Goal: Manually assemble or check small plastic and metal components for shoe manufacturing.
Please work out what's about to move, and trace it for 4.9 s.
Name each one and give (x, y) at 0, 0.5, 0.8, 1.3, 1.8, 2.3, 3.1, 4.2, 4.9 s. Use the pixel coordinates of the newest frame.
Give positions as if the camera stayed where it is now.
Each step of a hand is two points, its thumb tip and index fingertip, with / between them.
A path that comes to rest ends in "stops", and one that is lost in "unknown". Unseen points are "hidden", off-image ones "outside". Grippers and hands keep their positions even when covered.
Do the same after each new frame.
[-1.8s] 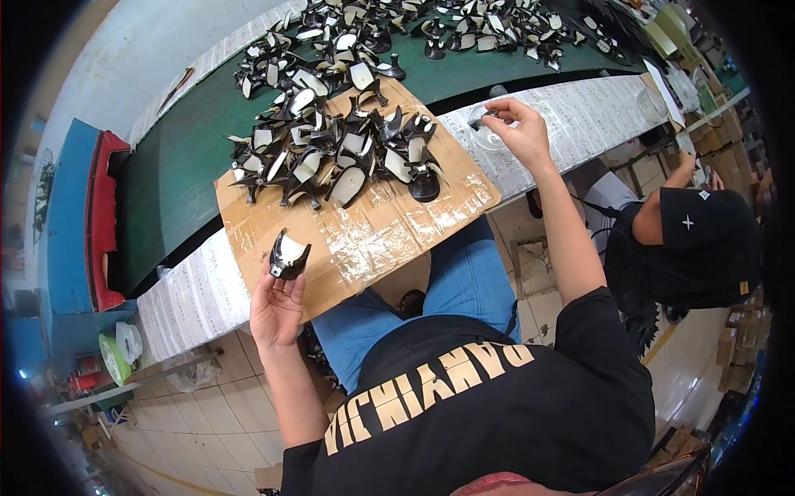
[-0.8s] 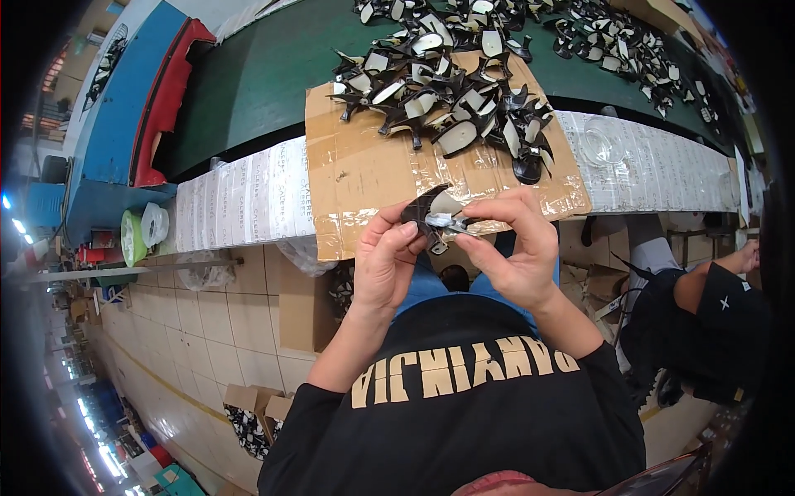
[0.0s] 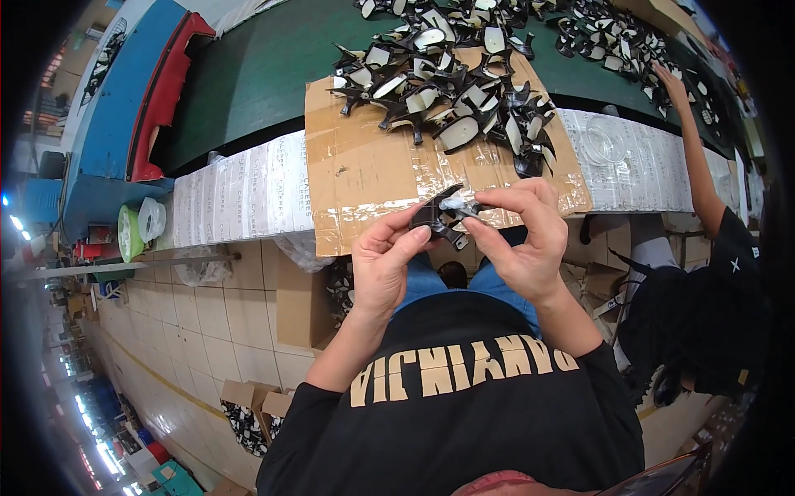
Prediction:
metal clip tool with white pad: (461, 205) (489, 182) (477, 209) (470, 208) (529, 174) (531, 172) (493, 194) (466, 208) (465, 195)
black and cream shoe heel: (440, 215) (441, 216) (433, 210) (432, 212) (318, 268) hidden hidden hidden hidden
black and cream shoe heel: (406, 123) (406, 123) (406, 123) (406, 123) (406, 123) (406, 123) (380, 151) (421, 204) (436, 220)
left hand: (420, 232)/(421, 204) (417, 233)/(418, 207) (406, 221)/(415, 201) (408, 223)/(414, 202) (297, 274)/(298, 253) (398, 151)/(393, 134) (384, 156)/(375, 137) (401, 226)/(402, 194) (421, 245)/(415, 212)
right hand: (471, 224)/(485, 198) (497, 197)/(514, 176) (488, 221)/(503, 199) (476, 221)/(490, 199) (533, 185)/(550, 166) (543, 182)/(551, 158) (505, 205)/(512, 181) (483, 226)/(493, 198) (473, 211)/(488, 190)

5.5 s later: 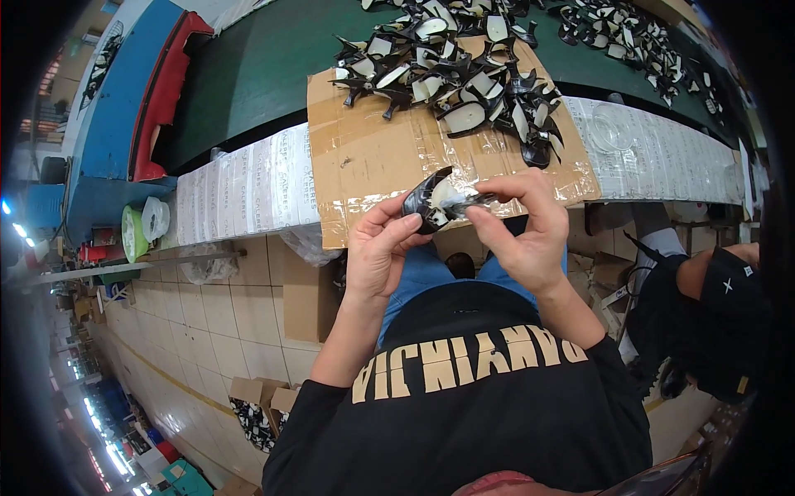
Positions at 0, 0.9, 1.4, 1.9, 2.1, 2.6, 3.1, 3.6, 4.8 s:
metal clip tool with white pad: (467, 200) (536, 146) (530, 126) (493, 137) (492, 133) (449, 187) (446, 209) (442, 202) (454, 197)
black and cream shoe heel: (431, 201) (316, 267) hidden hidden hidden hidden hidden hidden hidden
black and cream shoe heel: (463, 118) (463, 118) (463, 118) (440, 121) (396, 153) (420, 194) (423, 194) (424, 207) (421, 207)
left hand: (411, 219)/(413, 193) (304, 281)/(300, 258) (439, 176)/(442, 140) (439, 140)/(440, 117) (391, 171)/(391, 140) (419, 220)/(403, 172) (417, 222)/(403, 175) (424, 235)/(413, 185) (418, 233)/(406, 186)
right hand: (473, 213)/(485, 188) (546, 157)/(553, 140) (550, 130)/(545, 122) (522, 135)/(512, 127) (514, 135)/(510, 124) (464, 203)/(471, 177) (467, 223)/(472, 195) (457, 217)/(461, 191) (457, 213)/(466, 189)

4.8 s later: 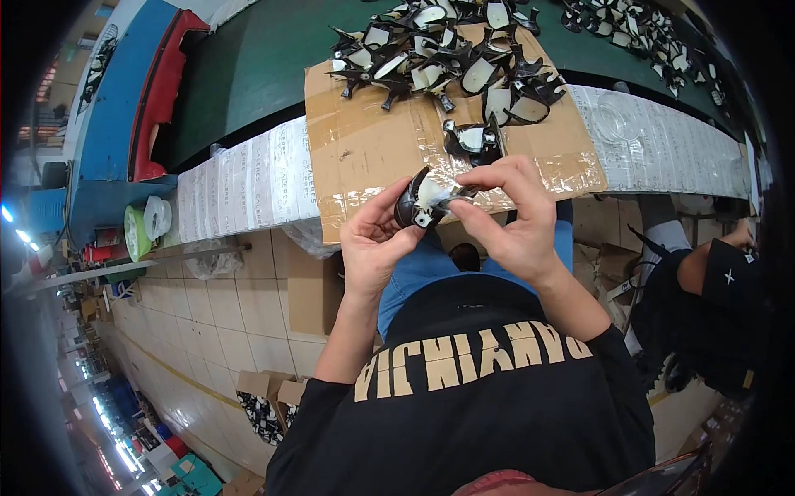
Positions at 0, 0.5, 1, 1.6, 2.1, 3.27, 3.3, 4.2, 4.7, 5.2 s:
metal clip tool with white pad: (455, 191) (462, 182) (518, 150) (536, 161) (476, 168) (453, 194) (453, 194) (462, 199) (469, 190) (538, 143)
black and cream shoe heel: (421, 201) (424, 200) (330, 268) hidden hidden hidden hidden hidden hidden hidden
black and cream shoe heel: (466, 139) (466, 139) (466, 139) (468, 139) (434, 167) (430, 204) (430, 204) (426, 204) (428, 206) (314, 280)
left hand: (419, 228)/(406, 180) (420, 227)/(407, 180) (322, 293)/(318, 256) (452, 157)/(435, 131) (439, 193)/(425, 167) (440, 227)/(430, 176) (440, 228)/(431, 177) (439, 228)/(421, 178) (436, 233)/(419, 181) (320, 304)/(313, 262)
right hand: (458, 208)/(467, 182) (471, 193)/(474, 168) (530, 158)/(538, 137) (547, 169)/(557, 150) (494, 181)/(505, 153) (465, 210)/(474, 184) (465, 209)/(474, 183) (474, 215)/(482, 187) (481, 203)/(487, 178) (557, 149)/(556, 129)

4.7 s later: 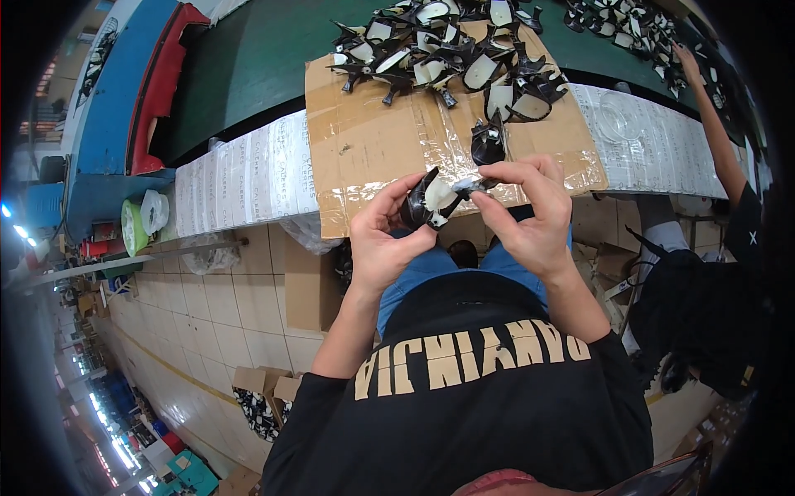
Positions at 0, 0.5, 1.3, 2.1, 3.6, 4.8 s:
metal clip tool with white pad: (471, 185) (540, 139) (515, 156) (441, 200) (478, 179) (528, 135)
black and cream shoe heel: (431, 200) (313, 275) hidden hidden hidden hidden
black and cream shoe heel: (487, 146) (487, 146) (474, 147) (430, 193) (435, 209) (331, 264)
left hand: (436, 228)/(420, 175) (318, 300)/(311, 256) (475, 154)/(462, 141) (440, 214)/(416, 166) (440, 230)/(422, 182) (331, 288)/(324, 248)
right hand: (482, 198)/(489, 174) (559, 146)/(558, 126) (542, 155)/(522, 144) (461, 216)/(467, 193) (489, 189)/(502, 167) (543, 140)/(544, 122)

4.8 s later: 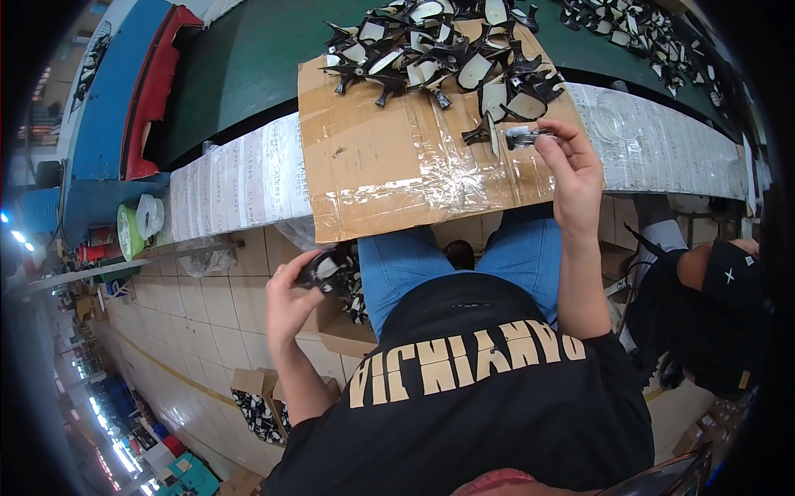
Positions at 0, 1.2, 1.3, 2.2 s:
metal clip tool with white pad: (524, 136) (477, 180) (480, 175) (447, 224)
black and cream shoe heel: (483, 134) (451, 180) (446, 182) (422, 191)
left hand: (326, 292)/(319, 252) (443, 202)/(443, 175) (438, 207)/(434, 178) (434, 212)/(411, 167)
right hand: (539, 141)/(541, 123) (506, 169)/(487, 160) (506, 173)/(488, 160) (468, 234)/(474, 206)

